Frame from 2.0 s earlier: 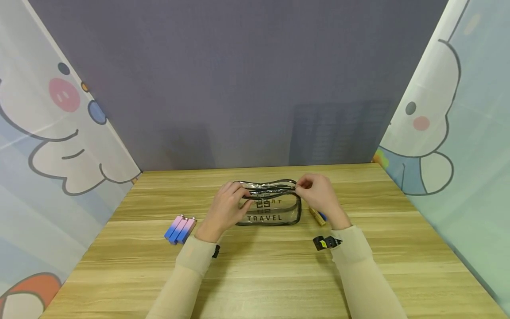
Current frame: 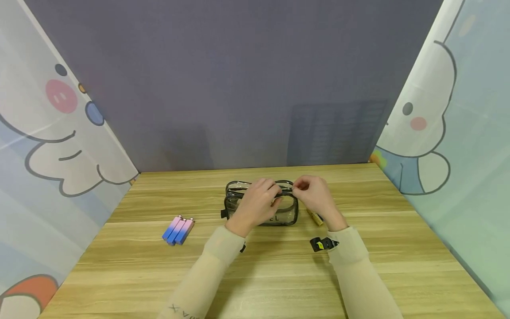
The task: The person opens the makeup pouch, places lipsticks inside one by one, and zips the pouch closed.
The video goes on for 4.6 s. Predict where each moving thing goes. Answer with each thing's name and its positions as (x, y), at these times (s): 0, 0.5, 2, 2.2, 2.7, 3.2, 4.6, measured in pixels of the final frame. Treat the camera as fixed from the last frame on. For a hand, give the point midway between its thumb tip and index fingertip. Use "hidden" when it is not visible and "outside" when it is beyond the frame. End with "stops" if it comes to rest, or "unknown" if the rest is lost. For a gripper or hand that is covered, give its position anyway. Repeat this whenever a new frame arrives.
right hand: (294, 191) (294, 191) (297, 190) (297, 190) (300, 191) (302, 194) (303, 197)

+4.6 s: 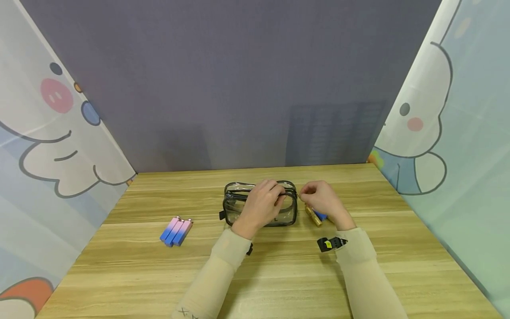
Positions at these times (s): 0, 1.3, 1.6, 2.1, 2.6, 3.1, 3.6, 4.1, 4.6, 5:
left hand: (285, 198) (285, 198) (285, 198) (285, 198) (285, 198) (285, 199) (282, 199) (269, 202) (255, 204) (247, 204)
right hand: (302, 197) (302, 204) stops

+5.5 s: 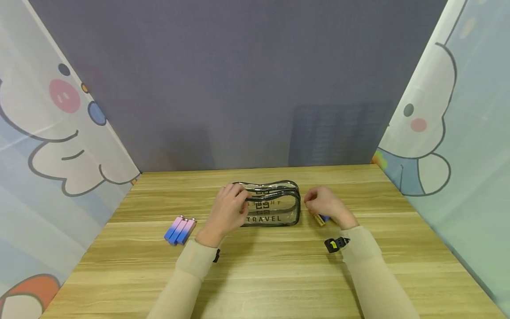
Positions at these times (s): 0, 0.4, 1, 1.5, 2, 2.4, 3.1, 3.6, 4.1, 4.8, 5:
gold lipstick: (317, 218) (317, 218) (311, 212) (307, 216) (308, 207) (308, 197) (306, 182) (297, 176) (289, 174) (277, 173) (274, 174)
right hand: (308, 207) (314, 211) (313, 220) (310, 222) (309, 215) (311, 202) (308, 185) (299, 178) (290, 177) (277, 176) (273, 176)

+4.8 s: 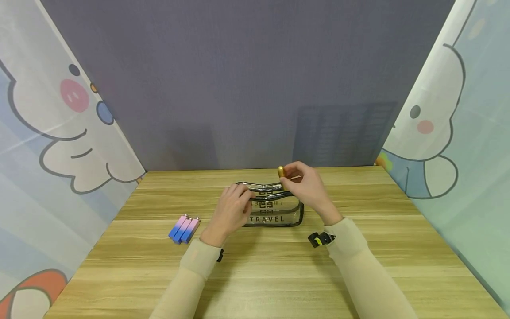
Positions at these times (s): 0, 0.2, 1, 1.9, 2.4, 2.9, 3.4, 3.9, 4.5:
gold lipstick: (281, 174) (278, 174) (269, 180) (265, 186) (264, 187) (264, 188) (263, 188) hidden hidden
right hand: (281, 177) (278, 176) (268, 183) (264, 189) (264, 191) (263, 192) (262, 192) (262, 191) (271, 189)

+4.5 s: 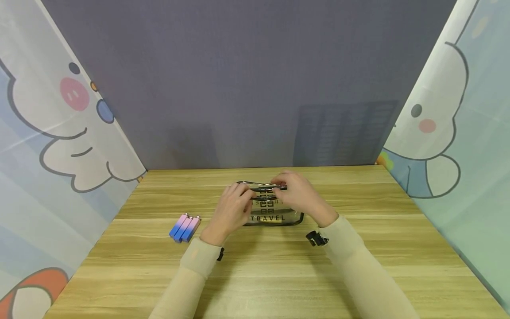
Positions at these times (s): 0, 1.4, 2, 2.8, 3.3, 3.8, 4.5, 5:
gold lipstick: (337, 217) (337, 217) (337, 217) (337, 217) (333, 211) (331, 207) (319, 203) (314, 197)
right hand: (271, 188) (308, 190) (320, 199) (335, 211) (336, 215) (334, 211) (319, 206) (317, 199)

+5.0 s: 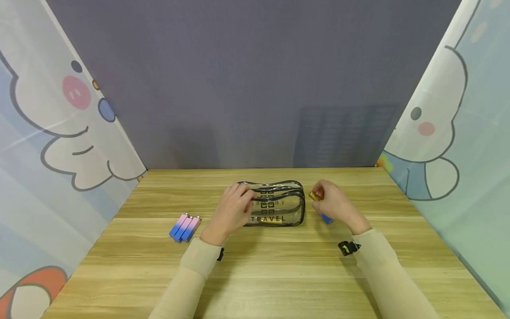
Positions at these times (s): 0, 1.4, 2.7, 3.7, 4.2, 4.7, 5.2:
gold lipstick: (315, 198) (295, 180) (274, 185) (267, 212) stops
right hand: (317, 200) (295, 183) (273, 188) (280, 187) (298, 186) (310, 191) (316, 198)

